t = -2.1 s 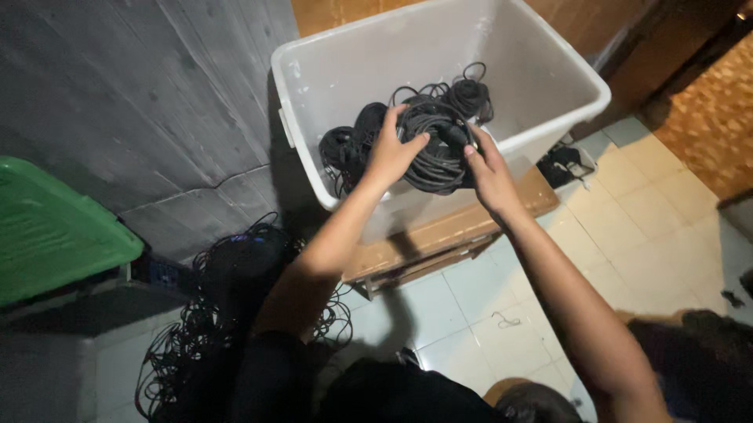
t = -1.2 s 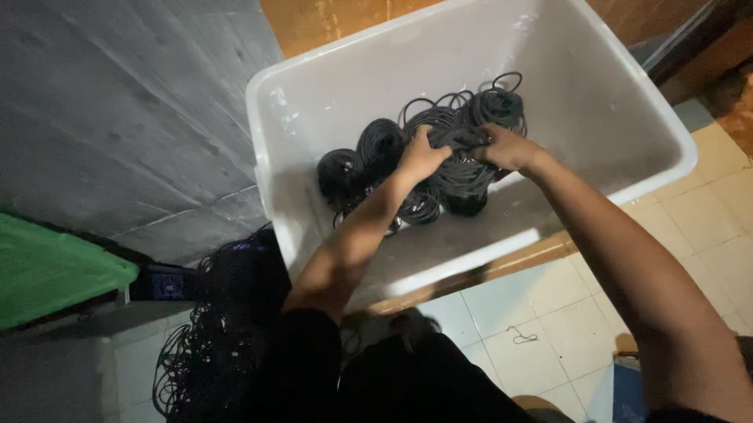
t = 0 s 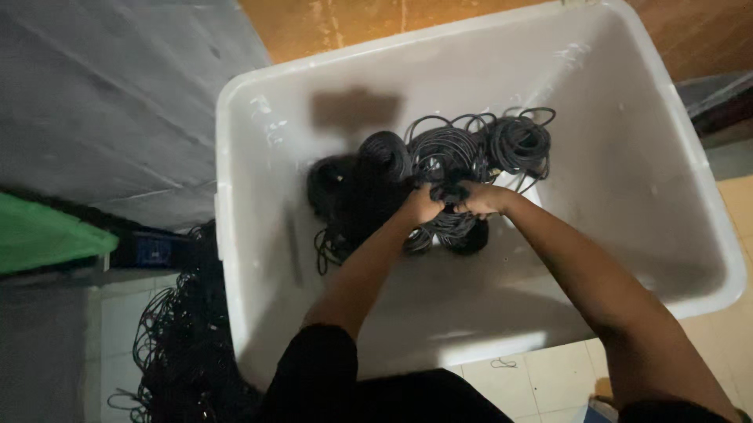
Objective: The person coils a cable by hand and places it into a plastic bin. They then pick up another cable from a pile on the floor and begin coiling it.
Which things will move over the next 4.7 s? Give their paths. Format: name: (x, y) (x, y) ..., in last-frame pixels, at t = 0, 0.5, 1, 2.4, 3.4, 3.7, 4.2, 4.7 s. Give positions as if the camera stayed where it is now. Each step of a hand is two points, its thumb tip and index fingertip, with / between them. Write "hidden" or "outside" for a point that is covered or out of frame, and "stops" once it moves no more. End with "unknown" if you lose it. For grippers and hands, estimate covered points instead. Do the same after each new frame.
coiled black cable bundle: (448, 209) (389, 242) hidden hidden hidden hidden hidden hidden
left hand: (443, 204)/(428, 183) (364, 191)/(363, 171) (204, 299)/(172, 278) outside outside outside outside outside
right hand: (454, 212)/(454, 188) (368, 185)/(371, 155) (215, 265)/(203, 241) outside outside outside outside outside

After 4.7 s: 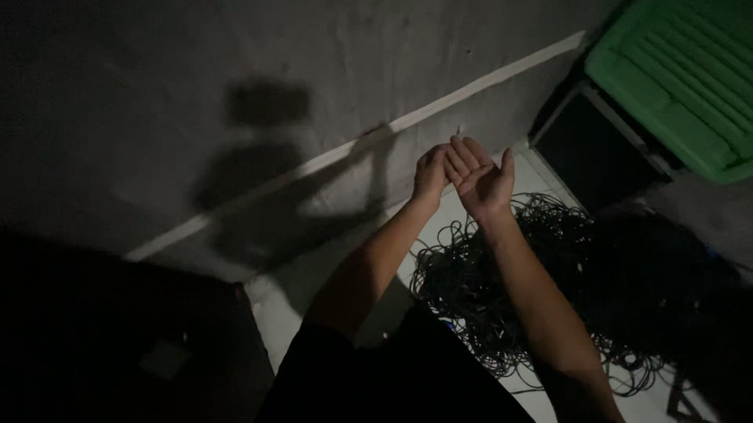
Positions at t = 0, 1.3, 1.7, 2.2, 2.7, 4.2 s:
left hand: (440, 149)/(450, 148) (602, 122)/(597, 133) (604, 163)/(597, 173) (584, 201)/(577, 208) (579, 228)/(573, 230) (570, 234)/(563, 230)
right hand: (510, 150)/(463, 140) (618, 159)/(613, 153) (599, 216)/(597, 211) (586, 242)/(585, 238) (575, 255)/(573, 253) (573, 260)/(572, 263)

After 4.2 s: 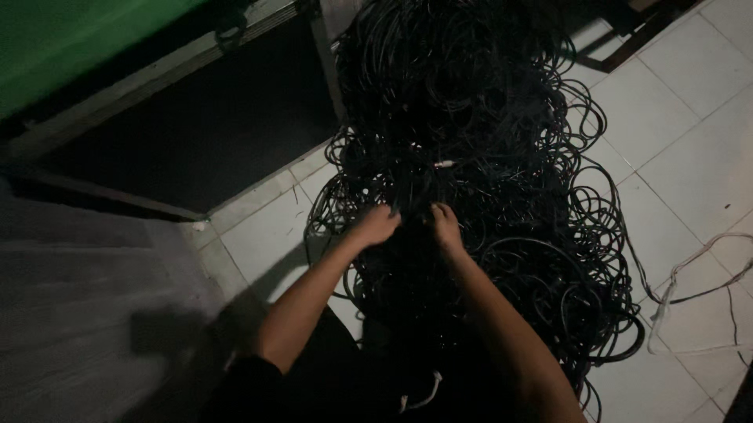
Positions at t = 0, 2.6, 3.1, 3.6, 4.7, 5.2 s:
long black cable with plug: hidden outside hidden hidden (528, 206) outside

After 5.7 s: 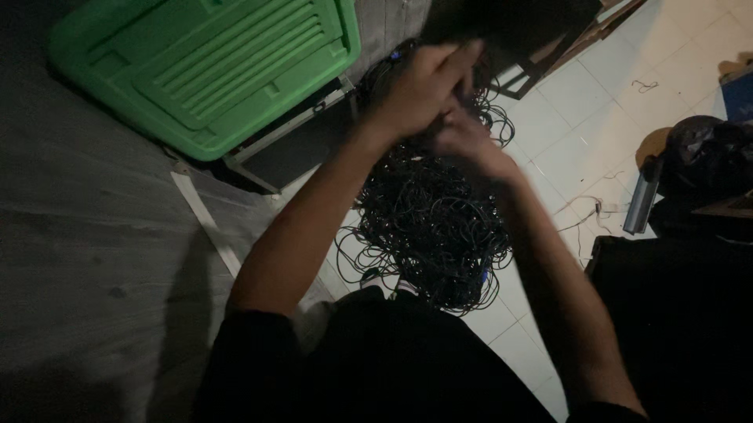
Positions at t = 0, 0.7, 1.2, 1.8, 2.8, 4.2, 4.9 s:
long black cable with plug: (452, 108) (482, 117) (517, 87) (463, 121) (468, 132) (506, 113) (528, 113)
left hand: (466, 56)/(460, 91) (446, 145)/(452, 140) (459, 86)/(447, 110) (518, 54)/(523, 4) (467, 87)/(462, 125) (446, 161)/(434, 178) (424, 142)/(423, 132)
right hand: (431, 137)/(434, 109) (571, 44)/(544, 58) (608, 48)/(587, 16) (446, 130)/(433, 131) (485, 138)/(473, 121) (538, 96)/(512, 80) (547, 87)/(523, 102)

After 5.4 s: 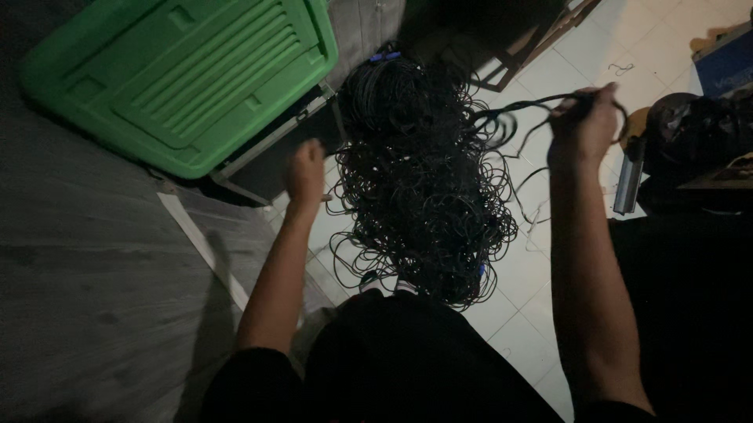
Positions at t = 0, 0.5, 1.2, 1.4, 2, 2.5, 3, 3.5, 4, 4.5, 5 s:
long black cable with plug: (529, 105) (512, 102) (528, 112) (535, 99) (513, 124) (417, 139) (417, 128) (435, 108) (442, 112) (399, 128) (434, 162)
left hand: (314, 146)/(316, 157) (371, 150)/(365, 144) (392, 154)/(387, 156) (378, 146)/(375, 145) (362, 131)/(364, 117) (394, 132)/(405, 118) (364, 100)/(375, 86) (375, 126)/(374, 111) (412, 132)/(418, 129) (276, 47)/(295, 50) (427, 160)/(442, 137)
right hand: (623, 88)/(587, 95) (582, 71)/(546, 90) (731, 69)/(686, 69) (752, 70)/(702, 64) (615, 84)/(586, 99) (421, 152)/(424, 127) (453, 138)/(438, 142) (495, 103)/(492, 96) (518, 84)/(509, 61) (492, 169)/(479, 175) (444, 168)/(438, 171)

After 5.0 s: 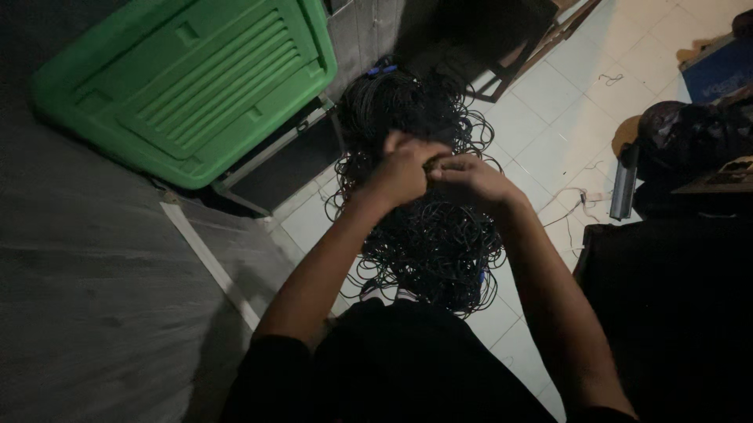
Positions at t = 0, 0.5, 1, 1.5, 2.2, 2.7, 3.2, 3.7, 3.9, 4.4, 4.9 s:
long black cable with plug: (431, 168) (421, 158) (444, 177) (408, 171) (433, 176) (435, 154) (428, 200) (473, 156) (486, 156) (442, 179) (453, 202)
left hand: (424, 166)/(438, 144) (312, 113)/(323, 104) (439, 167)/(446, 157) (373, 94)/(376, 104) (436, 158)/(436, 158) (424, 139)/(425, 134) (448, 147)/(453, 147) (452, 172)/(450, 183) (451, 175)/(452, 183) (442, 150)/(444, 149) (459, 165)/(464, 175)
right hand: (440, 173)/(435, 177) (469, 200)/(472, 207) (439, 192)/(438, 195) (428, 210)/(426, 219) (439, 162)/(429, 168) (429, 155)/(427, 157) (420, 224)/(396, 228) (470, 145)/(442, 147) (462, 134)/(456, 133) (435, 177)/(419, 191) (446, 223)/(410, 240)

